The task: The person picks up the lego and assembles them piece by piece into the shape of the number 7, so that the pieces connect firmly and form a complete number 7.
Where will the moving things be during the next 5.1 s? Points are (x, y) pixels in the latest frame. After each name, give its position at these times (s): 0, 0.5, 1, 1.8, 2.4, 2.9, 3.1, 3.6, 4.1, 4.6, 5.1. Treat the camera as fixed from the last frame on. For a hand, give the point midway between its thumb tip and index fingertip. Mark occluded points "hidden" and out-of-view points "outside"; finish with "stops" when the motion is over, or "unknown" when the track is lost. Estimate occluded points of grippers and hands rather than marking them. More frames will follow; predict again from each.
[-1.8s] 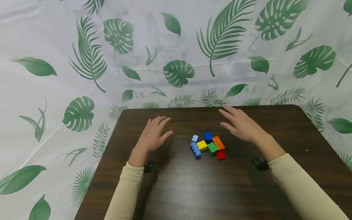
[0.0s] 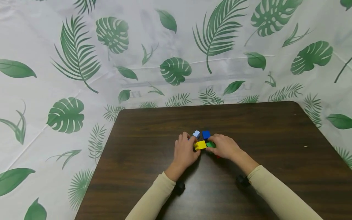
green square brick: (210, 145) (211, 145) (211, 144) (200, 142) stops
dark blue square brick: (206, 134) (206, 134) (206, 134) (206, 134) (206, 134) (206, 134) (206, 134) (206, 134) (207, 134) (208, 136) (212, 130)
right hand: (208, 146) (210, 144) (211, 142) (202, 142) (201, 143) (202, 143) (201, 143) (211, 130) (208, 133) (210, 134) (213, 127)

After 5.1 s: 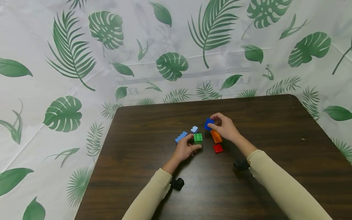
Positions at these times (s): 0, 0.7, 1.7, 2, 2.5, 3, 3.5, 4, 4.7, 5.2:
dark blue square brick: (210, 125) (199, 132) (198, 134) stops
right hand: (211, 122) (199, 131) (197, 134) (197, 133) (197, 133) (199, 133) (198, 133) (198, 134) (216, 130) (221, 138)

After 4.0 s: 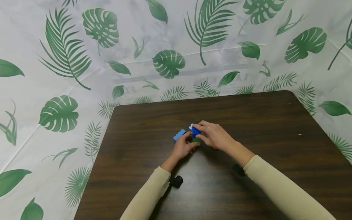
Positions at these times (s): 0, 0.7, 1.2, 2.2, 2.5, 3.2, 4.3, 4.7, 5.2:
flat orange rectangular brick: hidden (214, 134) (215, 132) (197, 120) (190, 126) (191, 129) stops
left hand: (201, 139) (199, 140) (198, 139) (199, 132) (199, 133) (199, 134) (199, 135) (198, 136) (189, 142)
right hand: (196, 131) (214, 127) (219, 135) (203, 124) (198, 129) (199, 132) (199, 130) (212, 142) (212, 153)

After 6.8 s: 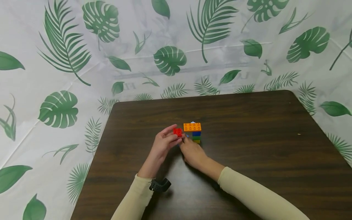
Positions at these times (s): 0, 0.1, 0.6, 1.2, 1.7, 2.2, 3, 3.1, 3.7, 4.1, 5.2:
long medium-blue brick: hidden hidden (184, 159) (194, 130) (187, 122) (184, 125) stops
left hand: (179, 130) (180, 128) (180, 124) (179, 121) (179, 121) (181, 121) (183, 121) (183, 121) (183, 121) (183, 121) (186, 125)
right hand: (183, 146) (184, 147) (184, 162) (196, 131) (188, 122) (184, 124) (188, 121) (188, 121) (188, 122) (188, 121) (199, 130)

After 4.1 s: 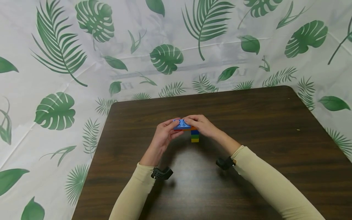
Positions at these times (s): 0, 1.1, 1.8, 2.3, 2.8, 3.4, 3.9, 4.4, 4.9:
small pale blue brick: hidden (192, 121) (205, 124) (208, 119) (197, 121) stops
left hand: (181, 120) (184, 123) (185, 125) (185, 126) (185, 125) (186, 125) (186, 125) (185, 125) (180, 125)
right hand: (186, 120) (198, 129) (205, 124) (209, 119) (199, 123) stops

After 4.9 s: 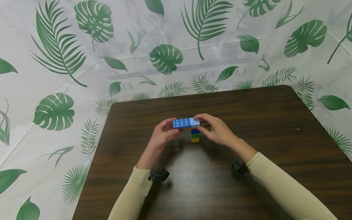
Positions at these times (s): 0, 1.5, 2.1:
yellow square brick: (195, 140) (204, 155) (205, 157)
green square brick: (195, 136) (202, 144) (202, 146)
dark blue square brick: (195, 131) (200, 135) (200, 138)
long medium-blue brick: (182, 123) (187, 126) (188, 130)
left hand: (179, 125) (182, 129) (183, 133)
right hand: (197, 124) (203, 124) (203, 129)

